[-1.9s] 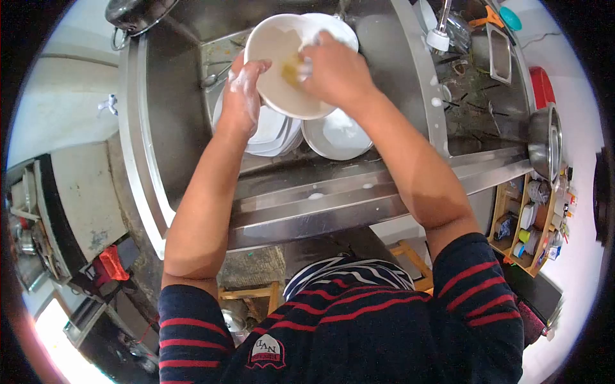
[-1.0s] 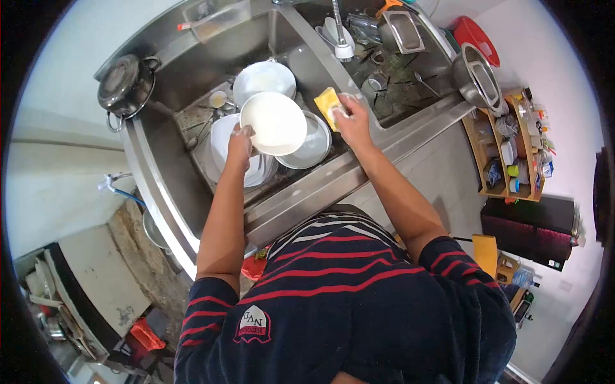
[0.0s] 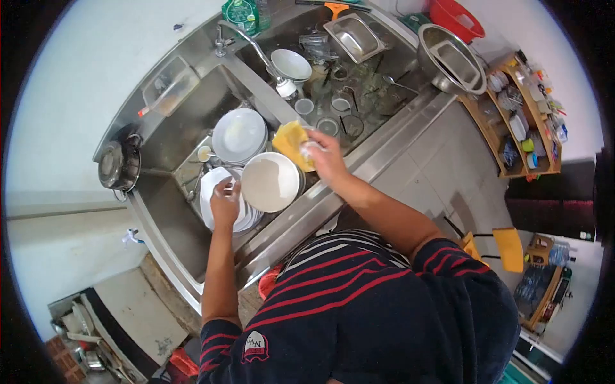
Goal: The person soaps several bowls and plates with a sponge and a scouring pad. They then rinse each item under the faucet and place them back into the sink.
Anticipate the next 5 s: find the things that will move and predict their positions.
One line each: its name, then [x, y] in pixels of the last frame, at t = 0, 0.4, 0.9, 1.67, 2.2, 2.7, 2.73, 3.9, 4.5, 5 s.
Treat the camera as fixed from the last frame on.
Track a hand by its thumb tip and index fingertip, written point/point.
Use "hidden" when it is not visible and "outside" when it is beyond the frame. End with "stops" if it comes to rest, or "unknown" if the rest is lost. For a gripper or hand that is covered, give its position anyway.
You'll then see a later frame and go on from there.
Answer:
yellow sponge: [292, 144] [365, 65] [358, 71] [359, 69] [354, 74] [198, 168] [198, 168] [202, 187] [201, 173] [219, 173]
white bowl with red and green pattern: [290, 64] [290, 64] [288, 69] [295, 55] [266, 93] [206, 174] [204, 174] [201, 172] [219, 167] [215, 167]
left hand: [239, 181]/[230, 176] [327, 73]/[318, 70] [276, 62]/[266, 63] [293, 49]/[283, 37] [247, 105]/[240, 98] [183, 178]/[187, 176] [183, 177]/[188, 176] [174, 179]/[182, 173] [186, 169]/[200, 162] [186, 169]/[193, 163]
right hand: [301, 145]/[294, 133] [375, 61]/[367, 58] [366, 70]/[357, 68] [368, 66]/[359, 64] [367, 67]/[358, 67] [207, 173]/[196, 156] [207, 174]/[195, 158] [211, 191]/[208, 177] [210, 176]/[198, 164] [227, 166]/[221, 155]

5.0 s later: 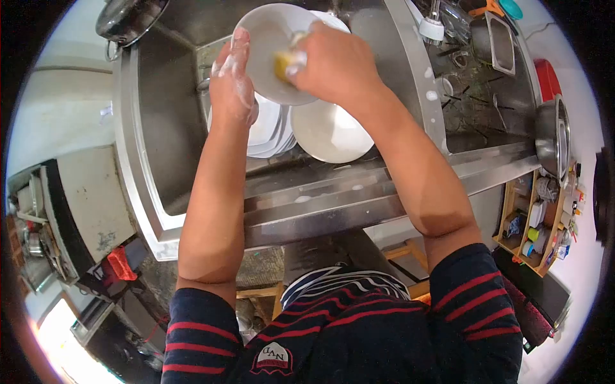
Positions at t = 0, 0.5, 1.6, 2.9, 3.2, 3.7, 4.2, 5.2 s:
yellow sponge: [285, 65] [279, 82] [257, 91] [261, 67] [270, 64] [270, 82] [275, 83] [301, 46]
white bowl with red and green pattern: [282, 54] [286, 62] [257, 64] [255, 50] [281, 68] [281, 61] [286, 62] [274, 56]
left hand: [238, 29]/[249, 31] [244, 30]/[251, 34] [209, 34]/[225, 39] [221, 48]/[231, 46] [249, 35]/[269, 43] [236, 35]/[250, 43] [241, 31]/[257, 38] [212, 32]/[244, 45]
right hand: [306, 62]/[305, 43] [291, 77]/[302, 64] [272, 103]/[263, 81] [281, 80]/[280, 61] [289, 68]/[270, 56] [284, 97]/[280, 72] [288, 90]/[290, 71] [290, 84]/[279, 60]

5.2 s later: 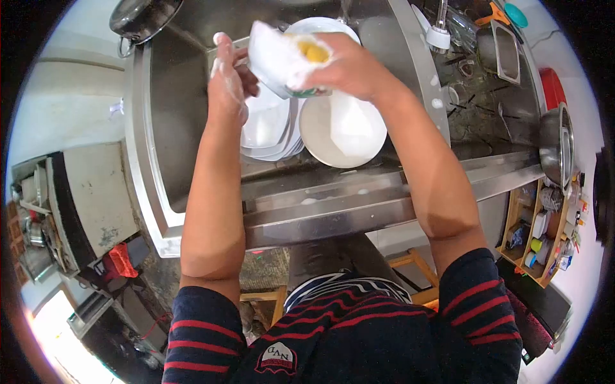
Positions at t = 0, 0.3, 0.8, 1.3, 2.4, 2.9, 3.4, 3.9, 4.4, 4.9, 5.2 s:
yellow sponge: [311, 51] [335, 24] [286, 46] [299, 53] [258, 71] [341, 43] [271, 73] [267, 67] [310, 37] [275, 41] [337, 43]
white bowl with red and green pattern: [285, 60] [280, 45] [300, 57] [297, 60] [280, 66] [280, 43] [290, 62] [270, 61] [292, 60] [296, 56] [284, 52]
left hand: [225, 34]/[256, 48] [213, 35]/[238, 30] [256, 35]/[269, 52] [253, 34]/[259, 54] [247, 37]/[261, 61] [207, 35]/[236, 34] [256, 39]/[266, 53] [222, 36]/[243, 41] [250, 41]/[259, 52] [275, 39]/[276, 60] [219, 32]/[247, 43]
right hand: [300, 88]/[290, 64] [321, 31]/[301, 17] [270, 69]/[266, 25] [291, 62]/[279, 25] [251, 85]/[242, 55] [354, 12]/[332, 12] [270, 71]/[257, 35] [271, 81]/[253, 51] [305, 38]/[312, 15] [270, 52]/[268, 24] [334, 15]/[324, 13]

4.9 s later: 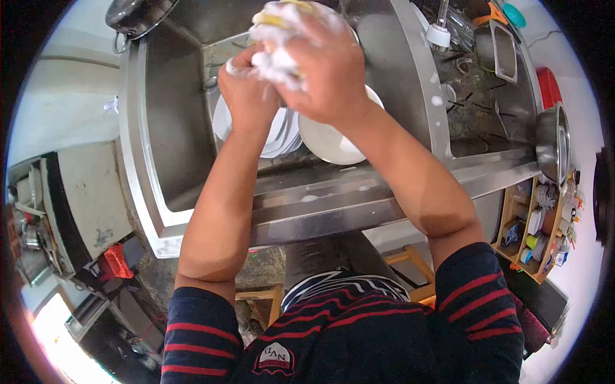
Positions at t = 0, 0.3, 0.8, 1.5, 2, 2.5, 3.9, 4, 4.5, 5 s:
yellow sponge: [281, 34] [339, 38] [337, 21] [287, 37] [319, 21] [292, 82] [324, 36] [320, 38] [433, 40] [494, 55]
white bowl with red and green pattern: [298, 50] [285, 46] [306, 63] [271, 55] [290, 58] [262, 38] [337, 116] [337, 117] [346, 117] [346, 117]
left hand: [278, 32]/[278, 54] [219, 25]/[248, 36] [268, 29]/[276, 44] [225, 29]/[244, 31] [251, 24]/[265, 49] [219, 28]/[235, 34] [362, 156]/[357, 142] [365, 156]/[361, 135] [364, 141]/[364, 118] [442, 45]/[431, 44]
right hand: [275, 45]/[274, 15] [337, 10]/[327, 8] [329, 13]/[333, 3] [284, 64]/[276, 33] [306, 18]/outside [309, 48]/[280, 57] [353, 7]/[329, 23] [347, 6]/[321, 26] [449, 14]/outside [515, 57]/[504, 49]

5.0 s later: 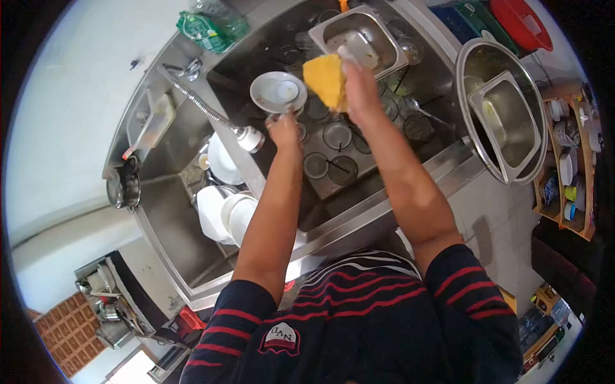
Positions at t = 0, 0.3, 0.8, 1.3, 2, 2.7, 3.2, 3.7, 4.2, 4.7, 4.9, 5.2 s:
yellow sponge: [325, 80] [298, 109] [288, 122] [307, 115] [388, 62] [255, 163] [238, 225] [243, 220] stops
white bowl with food specks: [278, 92] [274, 92] [283, 77] [322, 29] [290, 37] [185, 228] [188, 269] [204, 245] [229, 270] [242, 260] [261, 244] [282, 232]
small white sauce cup: [285, 91] [288, 86] [293, 74] [331, 40] [349, 56] [364, 70] stops
left hand: [291, 105]/[289, 107] [277, 98]/[276, 103] [270, 97]/[283, 90] [312, 44]/[296, 31] [274, 63]/[275, 56] [179, 250]/[185, 231] [186, 285]/[191, 272] [201, 268]/[208, 251] [222, 290]/[224, 274] [228, 280]/[231, 263] [247, 270]/[248, 255] [263, 251]/[262, 234]
right hand: [343, 60]/[328, 62] [309, 82]/[302, 81] [306, 89]/[287, 88] [344, 66]/[308, 71] [446, 65]/[401, 37] [237, 183]/[233, 154] [231, 237]/[222, 224] [166, 149]/[166, 141] [192, 53]/[197, 60] [212, 80]/[217, 86] [256, 114]/[259, 117] [268, 130]/[272, 132]

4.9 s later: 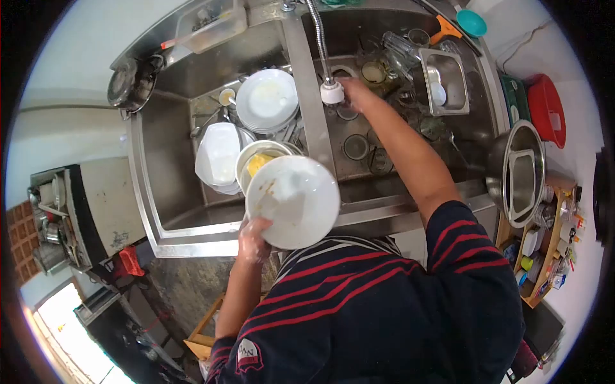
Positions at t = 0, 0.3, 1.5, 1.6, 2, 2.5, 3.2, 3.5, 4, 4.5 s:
white bowl with food specks: [292, 202] [329, 196] [382, 150] [386, 146] [385, 143] [383, 130] [384, 135] [400, 153] [403, 152] [399, 145]
flexible faucet with white spray head: [332, 92] [332, 92] [364, 81] [362, 87] [357, 88] [358, 87] [363, 85] [354, 82] stops
left hand: [266, 225]/[268, 209] [303, 209]/[301, 191] [363, 155]/[372, 157] [366, 150]/[375, 152] [366, 146]/[374, 148] [369, 132]/[375, 131] [372, 135]/[378, 138] [382, 156]/[395, 157] [388, 156]/[398, 161] [387, 148]/[395, 155]
right hand: [328, 75]/[326, 80] [327, 95]/[328, 99] [356, 64]/[357, 64] [354, 70]/[357, 71] [350, 71]/[353, 69] [351, 73]/[354, 71] [356, 70]/[354, 68] [306, 20]/outside [185, 35]/[195, 28] [206, 15]/[208, 8]

